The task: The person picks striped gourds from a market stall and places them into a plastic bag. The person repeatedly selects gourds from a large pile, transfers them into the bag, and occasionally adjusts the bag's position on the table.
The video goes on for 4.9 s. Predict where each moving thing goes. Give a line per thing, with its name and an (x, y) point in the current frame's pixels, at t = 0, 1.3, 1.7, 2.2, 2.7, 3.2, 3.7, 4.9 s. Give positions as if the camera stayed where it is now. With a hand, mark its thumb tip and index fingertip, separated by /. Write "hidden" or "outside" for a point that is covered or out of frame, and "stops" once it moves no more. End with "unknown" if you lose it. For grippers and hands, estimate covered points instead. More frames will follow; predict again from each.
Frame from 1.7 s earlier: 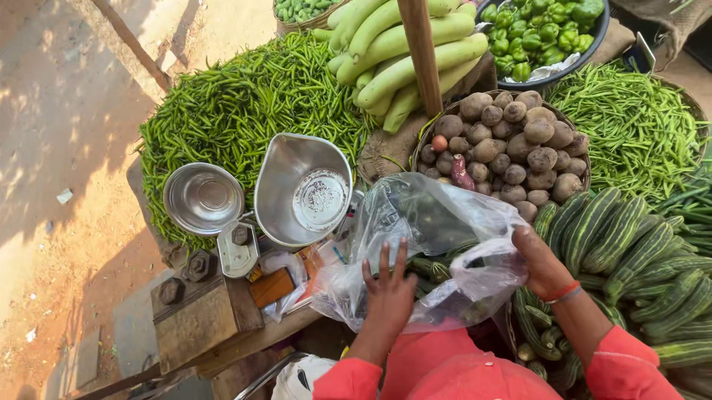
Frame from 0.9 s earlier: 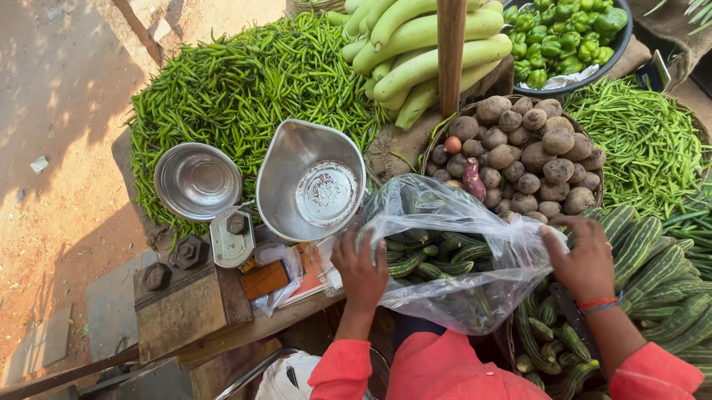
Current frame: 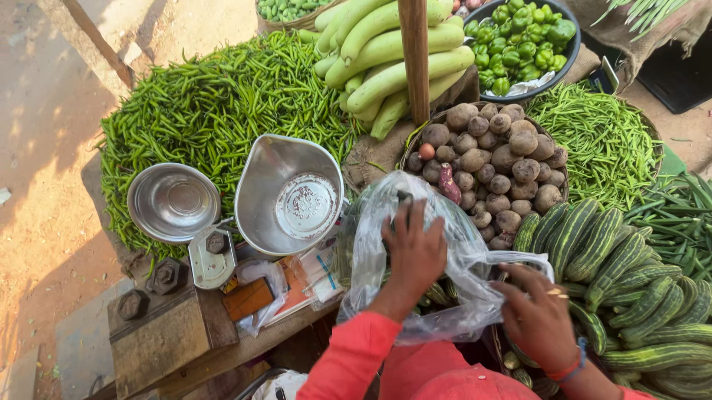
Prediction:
clear plastic bag of gourds: (423, 261) (412, 265) (400, 269) (406, 267) stops
long striped gourd: hidden hidden hidden hidden (489, 289) (567, 309) (648, 273) (619, 254)
bent striped gourd: hidden hidden hidden hidden hidden (380, 258) (486, 268) (683, 267)
left hand: (438, 240)/(439, 223) (372, 332)/(349, 313) (338, 327)/(334, 315) (382, 297)/(386, 283) (383, 282)/(384, 274) (390, 275)/(377, 255) (477, 291)/(477, 264) (456, 303)/(459, 290)
right hand: (502, 303)/(497, 280) (475, 298)/(491, 259) (458, 313)/(459, 279) (418, 311)/(418, 276) (494, 283)/(485, 271) (561, 329)/(571, 292) (646, 269)/(677, 259) (635, 266)/(666, 260)

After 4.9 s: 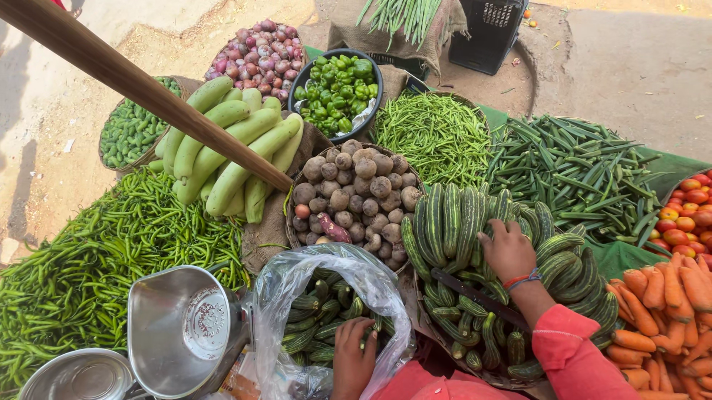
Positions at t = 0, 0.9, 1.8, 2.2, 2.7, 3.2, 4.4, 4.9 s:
slender striped gourd: hidden hidden hidden (374, 277) (478, 279) (505, 235) (514, 239) (514, 239)
straight striped gourd: hidden hidden hidden (307, 314) (382, 299) (412, 291) (525, 246) (525, 246)
left hand: (373, 335)/(371, 322) (333, 335)/(334, 325) (304, 326)/(298, 304) (292, 339)/(282, 331) (369, 321)/(358, 305) (411, 329)/(400, 314) (370, 343)/(369, 336) (330, 289)/(311, 283)
right hand: (475, 232)/(490, 217) (487, 246)/(502, 234) (359, 316)/(347, 311) (395, 266)/(382, 265) (478, 274)/(475, 257) (499, 224)/(516, 211) (515, 260)/(542, 243) (485, 285)/(485, 273)

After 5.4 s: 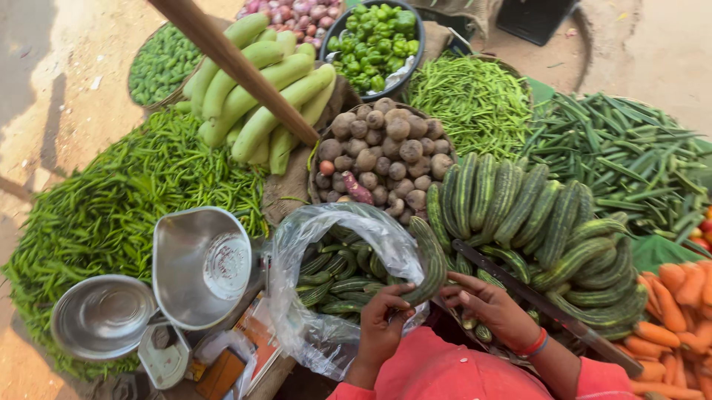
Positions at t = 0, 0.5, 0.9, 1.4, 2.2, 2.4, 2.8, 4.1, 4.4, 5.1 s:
hook-shaped striped gourd: (432, 264) (613, 287) (606, 271) hidden hidden hidden (589, 270) stops
short thick striped gourd: hidden hidden hidden hidden (347, 288) (341, 283) (348, 273) (331, 288) (319, 301) (317, 301)
left hand: (410, 312)/(405, 305) (446, 308)/(454, 295) (449, 321)/(457, 307) (353, 275)/(355, 267) (371, 305)/(369, 282) (353, 297)/(331, 278) (355, 290)/(332, 270) (332, 309)/(307, 287) (322, 319)/(298, 302) (318, 324)/(292, 309)
right hand: (461, 295)/(446, 280) (596, 306)/(607, 294) (577, 287)/(615, 262) (579, 288)/(589, 273) (390, 289)/(379, 283) (391, 288)/(379, 287) (399, 281)/(395, 271) (390, 259)/(381, 232) (379, 259)/(372, 245) (389, 255)/(401, 257)

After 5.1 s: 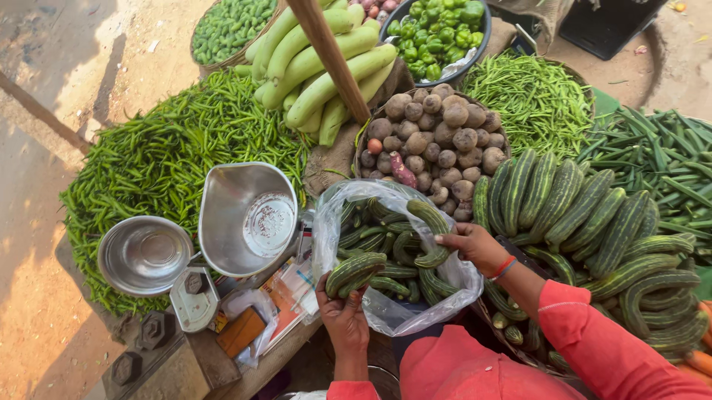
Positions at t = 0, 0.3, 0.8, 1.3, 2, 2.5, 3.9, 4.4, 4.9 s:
long dark knife: (528, 261) (528, 261) (528, 261) (552, 289) outside outside hidden hidden hidden
short thick striped gourd: (355, 270) (397, 265) (481, 258) (489, 267) (512, 258) (575, 267) (521, 288) (541, 283) (624, 290)
curved striped gourd: (436, 231) (530, 284) (597, 331) (566, 313) stops
thin dark striped gourd: hidden hidden hidden hidden hidden hidden (649, 294) (665, 247) (673, 247)
left hand: (354, 292)/(329, 273) (395, 284)/(372, 260) (474, 278)/(456, 244) (482, 288)/(464, 252) (497, 272)/(490, 236) (570, 277)/(568, 237) (509, 295)/(506, 269) (535, 292)/(531, 272) (581, 317)/(610, 317)
right hand: (433, 237)/(444, 242) (534, 293)/(531, 276) (598, 351)/(624, 331) (609, 349)/(617, 337) outside outside (652, 296)/(651, 272) (630, 247)/(647, 232) (619, 310)/(609, 293)

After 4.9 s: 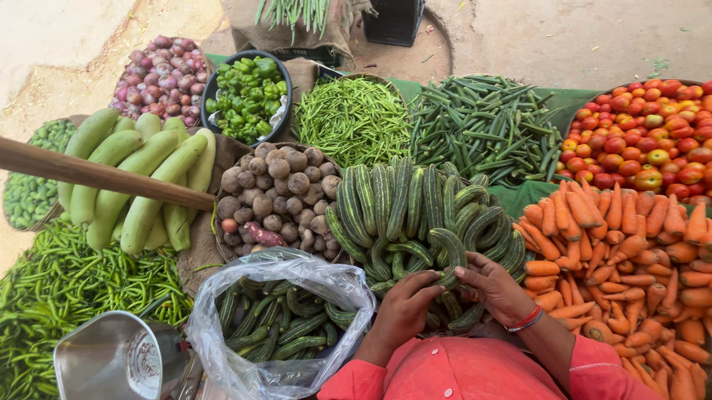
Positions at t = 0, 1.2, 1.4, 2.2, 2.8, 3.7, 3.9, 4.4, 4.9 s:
small curved striped gourd: hidden hidden hidden (399, 263) (335, 237) stops
left hand: (426, 298)/(440, 288) (301, 310)/(291, 298) (298, 296)/(280, 291) (372, 300)/(377, 300) (332, 252)/(323, 238) (337, 253)/(334, 247) (287, 295)/(284, 290) (291, 289)/(281, 273) (272, 288)/(263, 264)
right hand: (460, 267)/(454, 254) (468, 278)/(464, 265) (449, 297)/(443, 285) (388, 299)/(379, 279) (333, 281)/(324, 249) (416, 290)/(409, 277) (419, 289)/(413, 275) (412, 307)/(404, 295) (407, 312)/(397, 301)

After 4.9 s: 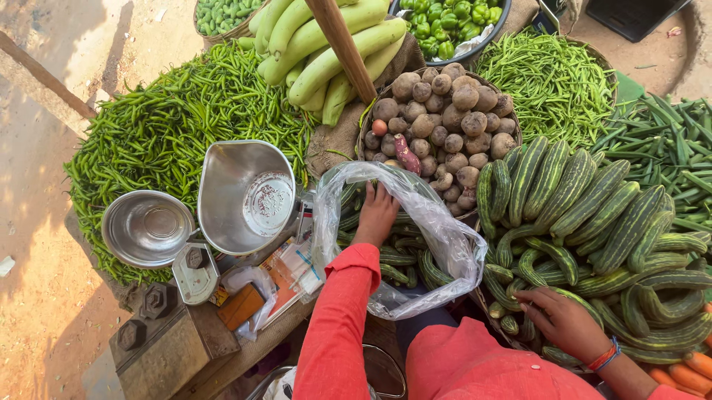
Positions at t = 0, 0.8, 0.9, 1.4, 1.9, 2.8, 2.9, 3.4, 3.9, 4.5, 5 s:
small striped gourd: hidden (371, 250) (383, 256) (497, 293) (674, 265) (653, 311) (650, 310) hidden hidden hidden hidden
narrow striped gourd: hidden (350, 243) (356, 251) (455, 274) (439, 265) (461, 264) (461, 265) (507, 273) (516, 277) (501, 263) (552, 303)
dark striped gourd: hidden (363, 246) (372, 252) (484, 268) (463, 264) (490, 267) (491, 268) (544, 284) (593, 296) (683, 283) outside
left hand: (395, 207)/(401, 182) (351, 269)/(347, 247) (358, 284)/(361, 258) (455, 304)/(458, 263) (441, 297)/(441, 265) (463, 298)/(462, 270) (464, 298)/(463, 269) (503, 300)/(527, 290) (515, 306)/(528, 291) (510, 292)/(507, 270) (542, 301)/(543, 279)
right hand: (524, 311)/(517, 295) (511, 304)/(504, 290) (500, 296)/(491, 283) (521, 301)/(515, 285) (661, 308)/(682, 289) (635, 331)/(648, 314) (637, 336)/(650, 318) (579, 323)/(581, 292) (592, 302)/(595, 281) (670, 281)/outside (596, 338)/(602, 305)

